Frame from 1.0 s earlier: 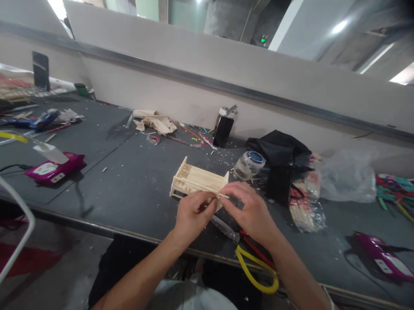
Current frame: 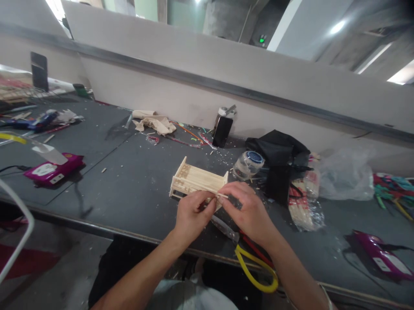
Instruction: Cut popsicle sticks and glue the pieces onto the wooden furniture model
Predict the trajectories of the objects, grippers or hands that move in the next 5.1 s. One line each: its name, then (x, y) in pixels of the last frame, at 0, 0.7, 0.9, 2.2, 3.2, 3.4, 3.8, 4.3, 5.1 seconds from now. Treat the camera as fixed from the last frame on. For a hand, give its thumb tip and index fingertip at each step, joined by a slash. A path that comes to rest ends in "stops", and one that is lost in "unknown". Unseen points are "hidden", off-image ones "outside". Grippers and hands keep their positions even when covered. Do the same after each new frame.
wooden stick furniture model: (198, 182) (198, 181) (198, 181) (199, 183) (213, 189) stops
left hand: (213, 200)/(217, 202) (213, 199)/(217, 202) (213, 200)/(216, 201) (213, 201)/(217, 201) (199, 229)/(204, 234) (198, 246)/(196, 265) (198, 252)/(192, 256) (169, 202)/(167, 187) (178, 224)/(175, 212)
right hand: (222, 197)/(218, 196) (222, 197)/(218, 196) (223, 198)/(219, 196) (252, 200)/(245, 208) (234, 233)/(227, 237) (207, 262)/(201, 243) (215, 261)/(210, 261) (226, 220)/(223, 203) (268, 190)/(263, 191)

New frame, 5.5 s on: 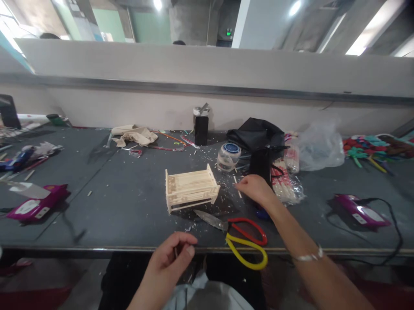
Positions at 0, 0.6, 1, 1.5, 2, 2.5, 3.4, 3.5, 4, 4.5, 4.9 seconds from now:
wooden stick furniture model: (191, 189) (191, 189) (191, 189) (194, 190) (189, 182) (188, 176) (187, 176) (187, 176) (187, 176) (186, 177) (188, 184)
thin wooden stick: (238, 188) (200, 211) (216, 208) (199, 204) (195, 185) (190, 174) (189, 174) (189, 173) (188, 173) (188, 174) (191, 187)
left hand: (193, 243)/(194, 243) (196, 218)/(198, 219) (190, 214)/(194, 213) (192, 193)/(193, 195) (190, 173)/(189, 175) (188, 163)/(188, 166) (188, 165)/(186, 167) (187, 164)/(186, 167) (187, 164)/(186, 167) (186, 166)/(186, 168) (185, 172)/(187, 172)
right hand: (235, 187)/(239, 192) (200, 213)/(200, 215) (213, 209)/(213, 212) (201, 211)/(200, 214) (196, 194)/(195, 197) (192, 183)/(192, 187) (190, 181)/(190, 186) (190, 181)/(190, 186) (190, 177)/(190, 177) (190, 179)/(190, 178) (194, 194)/(192, 196)

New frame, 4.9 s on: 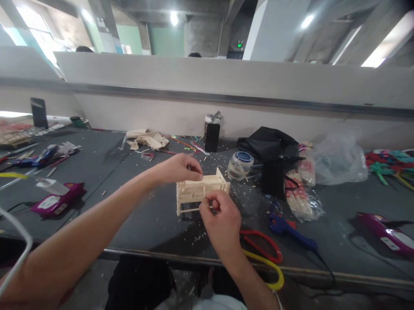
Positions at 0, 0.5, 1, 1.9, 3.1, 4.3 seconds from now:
wooden stick furniture model: (202, 190) (206, 200) stops
red and yellow handled scissors: (246, 244) (246, 244) (246, 244) (246, 244) (246, 298) (237, 294)
thin wooden stick: (205, 194) (225, 240) (228, 247) (216, 248) (209, 264) (211, 270)
left hand: (200, 178)/(201, 179) (220, 242)/(223, 242) (230, 243)/(229, 241) (218, 250)/(215, 251) (212, 266)/(210, 268) (218, 262)/(213, 270)
right hand: (208, 201)/(206, 204) (225, 239)/(226, 247) (230, 243)/(229, 250) (296, 237)/(292, 219) outside/(231, 292) (233, 309)/(219, 286)

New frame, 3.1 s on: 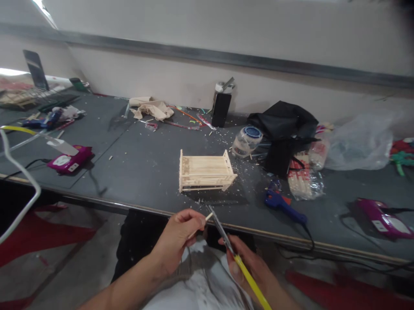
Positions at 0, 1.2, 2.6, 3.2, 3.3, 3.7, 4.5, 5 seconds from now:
red and yellow handled scissors: (231, 248) (224, 245) (225, 234) (222, 236) (222, 235) (225, 241) (256, 243) (260, 202)
thin wooden stick: (203, 222) (204, 227) (210, 217) (210, 221) (210, 219) (201, 208) (208, 204) (213, 202)
short cut wooden stick piece: hidden hidden hidden (203, 193) (203, 193) (203, 193) (203, 192) (216, 204)
left hand: (205, 223)/(203, 225) (211, 221)/(206, 227) (214, 212)/(213, 227) (213, 218)/(212, 233) (213, 217)/(210, 232) (206, 207)/(205, 215) (203, 197)/(200, 200) (212, 203)/(209, 211)
right hand: (228, 260)/(220, 243) (219, 255)/(210, 239) (218, 244)/(207, 229) (213, 241)/(207, 234) (212, 241)/(208, 236) (214, 246)/(212, 243) (248, 241)/(245, 228) (259, 211)/(261, 199)

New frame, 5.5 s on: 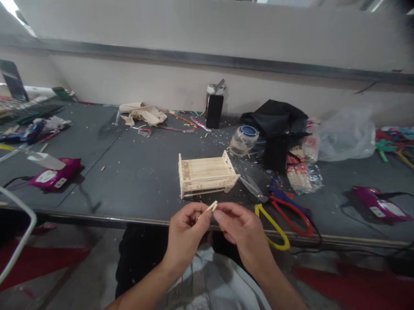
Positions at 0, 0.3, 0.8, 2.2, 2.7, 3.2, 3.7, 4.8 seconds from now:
thin wooden stick: (210, 208) (202, 205) (171, 182) (209, 211) (218, 216) (221, 217) (223, 215) (221, 211)
short cut wooden stick piece: (214, 207) (215, 200) (213, 183) (212, 211) (221, 215) (224, 216) (225, 215) (232, 208)
left hand: (211, 211)/(210, 216) (197, 211)/(199, 211) (170, 189)/(171, 187) (211, 214)/(212, 220) (221, 218)/(219, 231) (224, 221)/(222, 230) (224, 219)/(223, 227) (222, 215)/(224, 218)
right hand: (214, 212)/(213, 212) (214, 201)/(213, 202) (213, 185)/(212, 185) (212, 213)/(210, 220) (221, 217)/(219, 227) (224, 218)/(223, 227) (227, 216)/(226, 225) (275, 227)/(277, 203)

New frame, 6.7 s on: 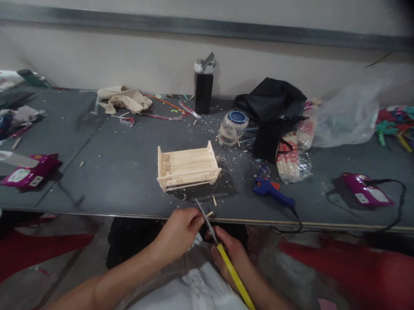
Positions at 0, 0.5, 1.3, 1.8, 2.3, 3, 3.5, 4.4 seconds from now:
red and yellow handled scissors: (217, 243) (218, 243) (218, 242) (253, 200) (245, 194) (241, 197) stops
thin wooden stick: (207, 216) (208, 216) hidden hidden hidden (184, 192) stops
short cut wooden stick piece: (214, 200) (214, 200) (214, 200) (214, 200) (214, 200) (213, 199) (201, 204) (201, 206)
short cut wooden stick piece: hidden hidden (205, 183) (205, 183) (206, 184) (198, 200) (198, 202) (198, 205)
left hand: (204, 218)/(205, 231) (194, 231)/(201, 229) (198, 220)/(200, 224) (189, 189)/(189, 185) (206, 185)/(205, 191) (200, 202)/(196, 207) (199, 203)/(197, 210) (203, 208)/(197, 213)
right hand: (213, 250)/(206, 244) (213, 253)/(200, 237) (213, 252)/(201, 238) (250, 208)/(252, 192) (244, 199)/(244, 189) (215, 198)/(215, 201) (199, 200)/(202, 204) (201, 204)/(201, 208)

